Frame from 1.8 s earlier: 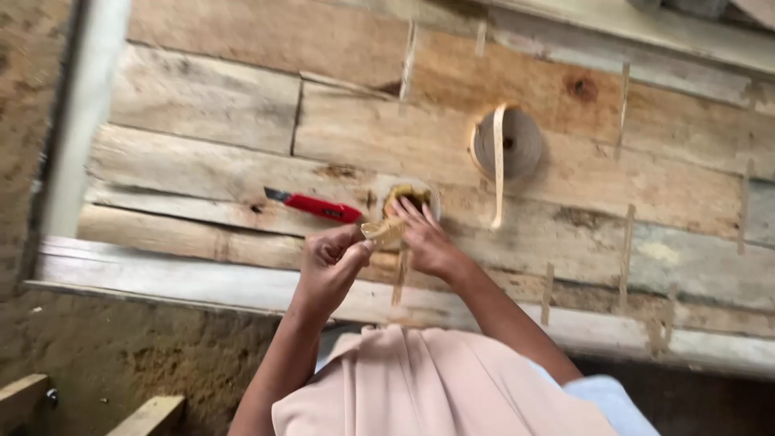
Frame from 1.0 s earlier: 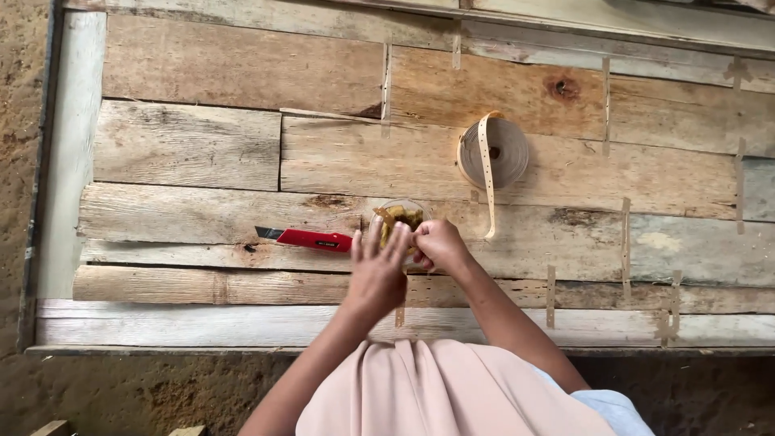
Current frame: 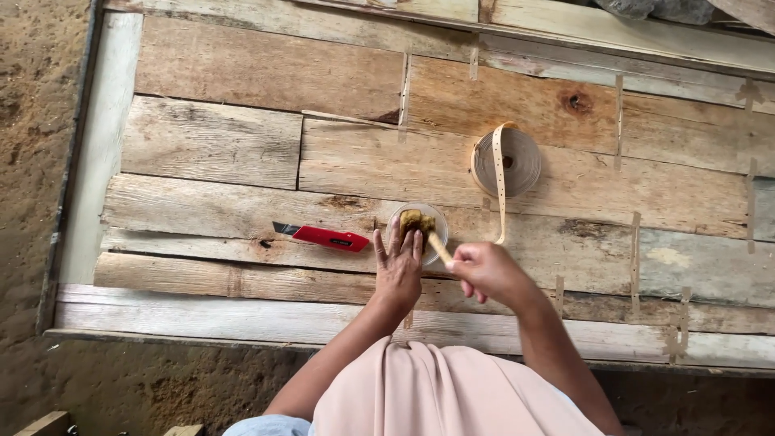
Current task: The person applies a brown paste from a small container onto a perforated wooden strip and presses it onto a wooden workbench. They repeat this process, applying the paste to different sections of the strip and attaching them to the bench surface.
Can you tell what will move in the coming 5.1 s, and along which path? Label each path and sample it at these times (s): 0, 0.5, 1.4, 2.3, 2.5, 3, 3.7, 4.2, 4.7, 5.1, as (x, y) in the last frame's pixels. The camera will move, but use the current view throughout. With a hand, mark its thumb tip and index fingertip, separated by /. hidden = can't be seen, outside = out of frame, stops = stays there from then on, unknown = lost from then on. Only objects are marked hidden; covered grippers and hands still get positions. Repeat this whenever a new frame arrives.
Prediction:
red utility knife: (325, 237) (325, 237) (338, 202) (425, 178) (424, 175) (434, 186) stops
short perforated brown tape strip: (440, 249) (383, 227) (231, 207) (348, 178) (391, 169) (349, 146) (297, 138) (297, 140) (295, 142) (299, 146)
left hand: (404, 277)/(417, 233) (370, 216)/(367, 205) (223, 187)/(226, 180) (362, 168)/(366, 172) (401, 146)/(402, 150) (354, 100)/(355, 102) (302, 105)/(295, 96) (305, 108)/(295, 96) (298, 115)/(304, 96) (306, 116)/(306, 97)
right hand: (456, 267)/(455, 280) (398, 242)/(398, 254) (333, 217)/(339, 203) (426, 151)/(451, 147) (445, 136)/(457, 137) (343, 170)/(344, 166) (291, 165)/(300, 162) (290, 168)/(300, 166) (293, 169)/(302, 167) (293, 177)/(302, 175)

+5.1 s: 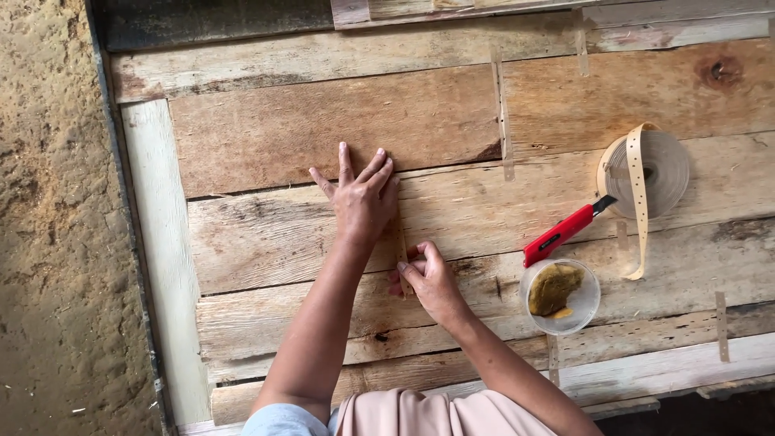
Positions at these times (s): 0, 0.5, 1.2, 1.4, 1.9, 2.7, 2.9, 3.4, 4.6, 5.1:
short perforated brown tape strip: (401, 228) (399, 228) (397, 241) (396, 240) (392, 232) (388, 214) (383, 210) stops
left hand: (395, 183)/(391, 161) (396, 180)/(392, 158) (393, 206)/(390, 164) (388, 209)/(391, 163) (404, 235)/(391, 186) (404, 257)/(391, 200) (404, 259)/(389, 201) (406, 258)/(392, 201) (398, 243)/(401, 209) (373, 225)/(368, 195)
right hand: (399, 263)/(405, 254) (395, 264)/(400, 254) (399, 281)/(402, 292) (399, 280)/(402, 294) (399, 281)/(401, 295) (416, 229)/(420, 222) (419, 205)/(425, 185) (381, 169)/(414, 126) (393, 263)/(410, 203) (427, 223)/(437, 192)

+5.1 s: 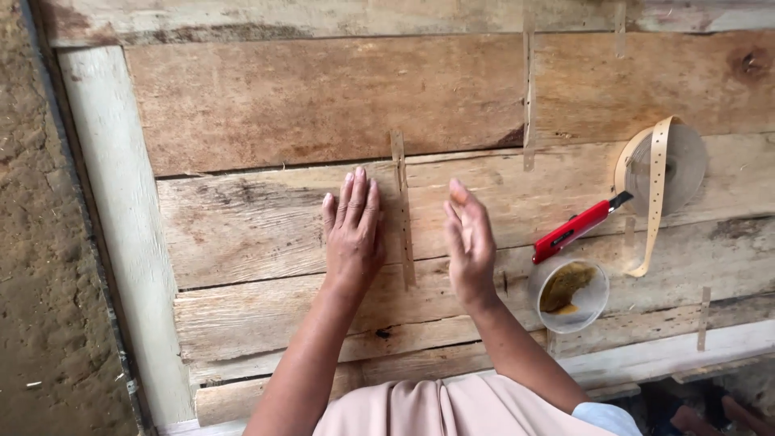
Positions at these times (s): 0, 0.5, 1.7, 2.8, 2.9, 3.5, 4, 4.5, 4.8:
left hand: (381, 216)/(378, 183) (371, 192)/(353, 154) (358, 202)/(344, 151) (367, 203)/(363, 159) (392, 206)/(368, 161) (394, 209)/(363, 160) (387, 203)/(364, 158) (361, 207)/(353, 154) (367, 201)/(353, 154)
right hand: (449, 222)/(460, 186) (357, 122)/(362, 78) (381, 153)/(407, 104) (404, 200)/(416, 162) (432, 154)/(451, 113) (393, 37)/outside (383, 40)/outside (369, 129)/(390, 84) (376, 185)/(398, 145)

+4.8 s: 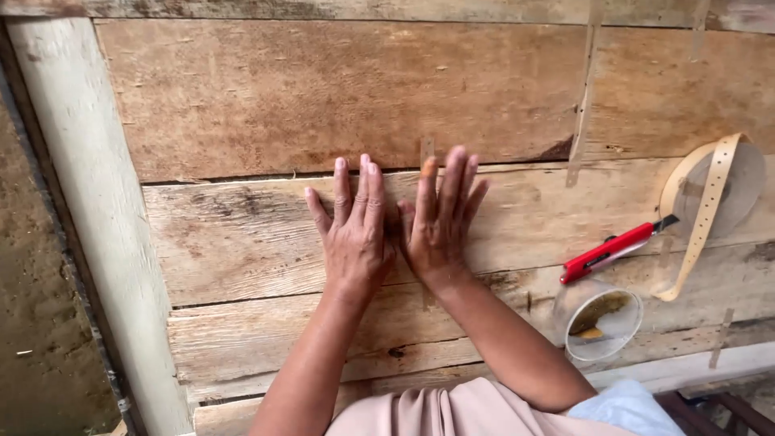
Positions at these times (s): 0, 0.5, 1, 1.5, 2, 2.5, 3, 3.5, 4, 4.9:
roll of perforated brown tape: (714, 189) (714, 189) (714, 189) (720, 192) outside (655, 353) outside outside outside outside
left hand: (386, 215)/(375, 166) (378, 227)/(382, 169) (498, 314)/(533, 302) (724, 373)/(754, 365) (773, 344)/outside (613, 364)/(630, 360) outside outside outside outside
right hand: (400, 204)/(428, 158) (399, 255)/(407, 221) (609, 325)/(617, 315) (676, 243)/(733, 218) outside (764, 428)/(736, 360) outside outside outside outside

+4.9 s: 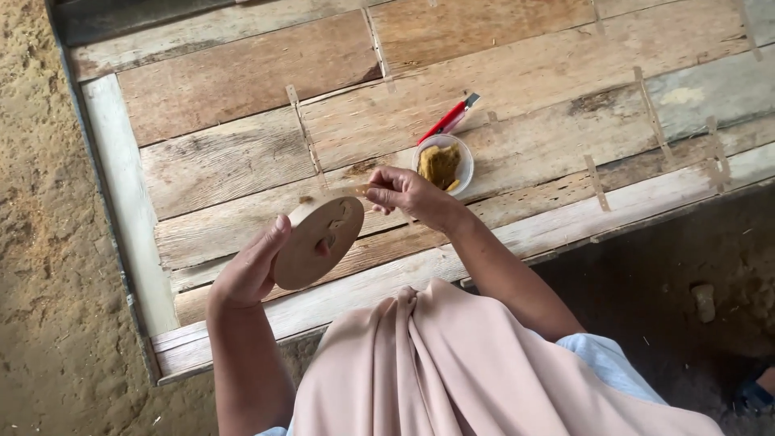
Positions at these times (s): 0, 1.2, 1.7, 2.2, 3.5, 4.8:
roll of perforated brown tape: (317, 240) (282, 245) (300, 238) (286, 249) hidden (349, 143)
small clear container of brown paste: (442, 166) (442, 166) (442, 166) (442, 166) (442, 166) (400, 184)
long perforated brown tape strip: hidden (423, 200) (364, 250) (377, 248) (369, 236) (418, 250)
left hand: (287, 225)/(320, 223) (208, 252)/(266, 210) (244, 229)/(291, 211) (250, 253)/(280, 231) (346, 196)/(352, 202) (366, 191)/(362, 176)
right hand: (365, 194)/(369, 197) (363, 210)/(361, 220) (371, 176)/(354, 218) (370, 189)/(367, 162) (354, 206)/(347, 213) (413, 164)/(424, 142)

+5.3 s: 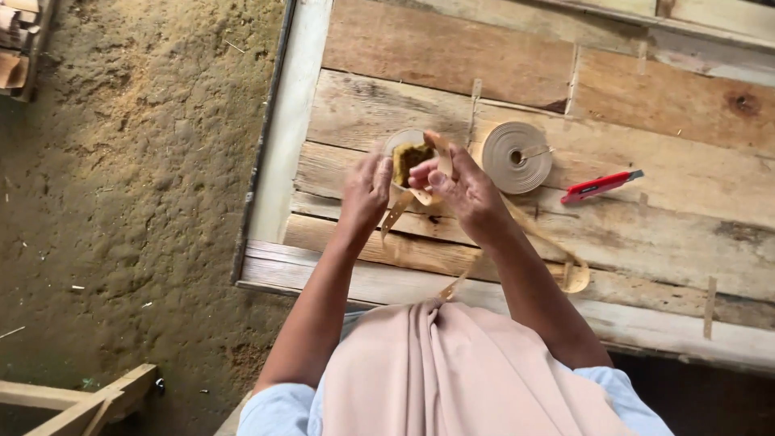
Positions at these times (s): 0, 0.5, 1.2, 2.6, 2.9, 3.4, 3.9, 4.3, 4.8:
long perforated brown tape strip: (509, 218) (387, 160) (421, 149) (328, 241) (269, 208) (260, 157) (296, 106) (302, 30) outside
left hand: (395, 155)/(390, 151) (338, 201)/(334, 221) (394, 171)/(395, 186) (293, 195)/(312, 184) (257, 220)/(278, 211) (253, 66)/(292, 55) (324, 11)/(328, 17) outside outside
right hand: (432, 174)/(429, 134) (453, 97)/(464, 68) (500, 108)/(512, 84) (322, 133)/(316, 139) (314, 87)/(348, 74) (279, 87)/(304, 62) (307, 46)/(326, 41) outside outside

